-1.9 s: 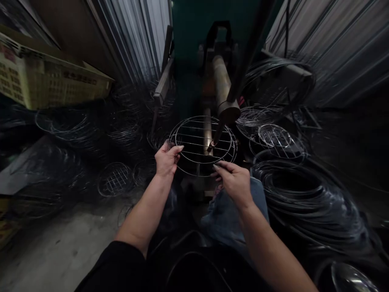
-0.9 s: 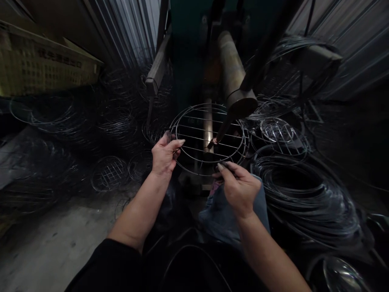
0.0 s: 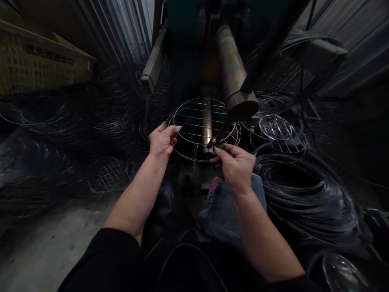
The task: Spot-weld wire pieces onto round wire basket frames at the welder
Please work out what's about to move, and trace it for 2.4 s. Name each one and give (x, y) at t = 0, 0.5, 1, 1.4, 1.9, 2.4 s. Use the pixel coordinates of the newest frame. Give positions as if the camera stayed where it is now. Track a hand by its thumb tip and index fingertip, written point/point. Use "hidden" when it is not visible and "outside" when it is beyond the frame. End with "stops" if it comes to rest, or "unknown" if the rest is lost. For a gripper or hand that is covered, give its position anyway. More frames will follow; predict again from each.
left hand: (181, 127)/(170, 122) (182, 126)/(172, 121) (182, 121)/(173, 113) (183, 122)/(176, 112) (181, 126)/(173, 118) (184, 126)/(176, 117)
right hand: (216, 148)/(215, 148) (215, 153)/(215, 151) (231, 155)/(231, 152) (229, 160)/(231, 157) (211, 153)/(210, 153) (215, 154)/(213, 154)

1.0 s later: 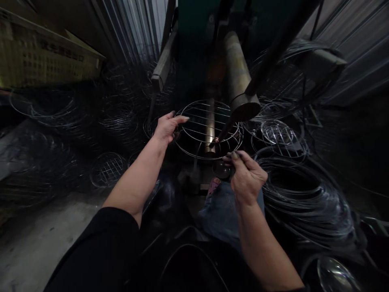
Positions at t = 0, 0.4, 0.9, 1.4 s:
right hand: (232, 154)/(232, 151) (230, 158)/(233, 156) (214, 151)/(212, 151) (218, 152)/(215, 152)

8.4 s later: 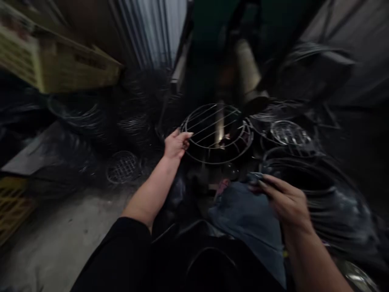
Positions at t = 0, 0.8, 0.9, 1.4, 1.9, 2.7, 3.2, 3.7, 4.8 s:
round wire basket frame: (217, 134) (223, 133) (223, 134) (222, 132) (221, 129) (220, 126) (219, 128) (213, 130) (218, 129)
left hand: (194, 133)/(186, 131) (199, 133)/(190, 128) (199, 132)/(190, 127) (200, 130)/(191, 124) (198, 127)/(190, 120) (199, 122)/(192, 119) (198, 118)/(192, 118) (194, 126)/(186, 122) (200, 129)/(190, 123)

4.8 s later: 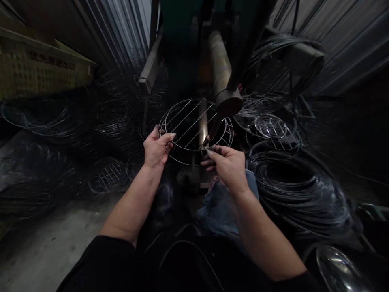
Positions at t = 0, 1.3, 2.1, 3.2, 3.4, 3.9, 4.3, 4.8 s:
round wire basket frame: (196, 132) (198, 126) (198, 129) (197, 139) (200, 141) (200, 133) (198, 129) (199, 127)
left hand: (177, 134)/(167, 127) (179, 126)/(169, 118) (175, 114)/(170, 109) (171, 136)/(161, 135) (175, 136)/(165, 135) (176, 132)/(168, 129) (176, 128)/(168, 124) (176, 125)/(168, 119)
right hand: (208, 152)/(208, 153) (211, 146)/(213, 146) (246, 206)/(246, 199) (247, 198)/(247, 191) (220, 168)/(219, 164) (212, 155)/(213, 155) (211, 149)/(213, 149) (211, 144)/(213, 143)

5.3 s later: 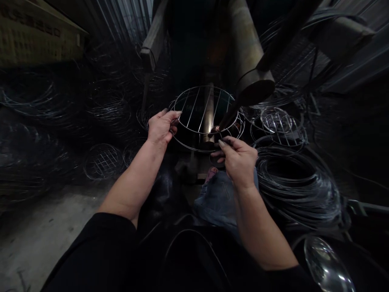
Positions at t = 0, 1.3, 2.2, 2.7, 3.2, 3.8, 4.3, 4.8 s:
right hand: (220, 140)/(219, 140) (219, 160)/(227, 161) (221, 143)/(222, 141) (216, 145)/(217, 145) (219, 142)/(219, 141) (217, 134)/(219, 135) (217, 140)/(218, 139) (217, 139)/(217, 139)

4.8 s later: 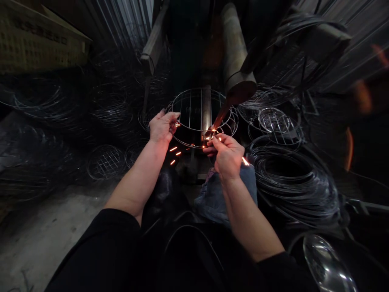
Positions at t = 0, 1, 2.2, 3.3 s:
left hand: (179, 113)/(169, 108) (176, 106)/(169, 103) (182, 123)/(168, 112) (181, 116)/(168, 107)
right hand: (213, 136)/(213, 137) (241, 202)/(244, 194) (208, 149)/(208, 148) (212, 139)/(212, 139)

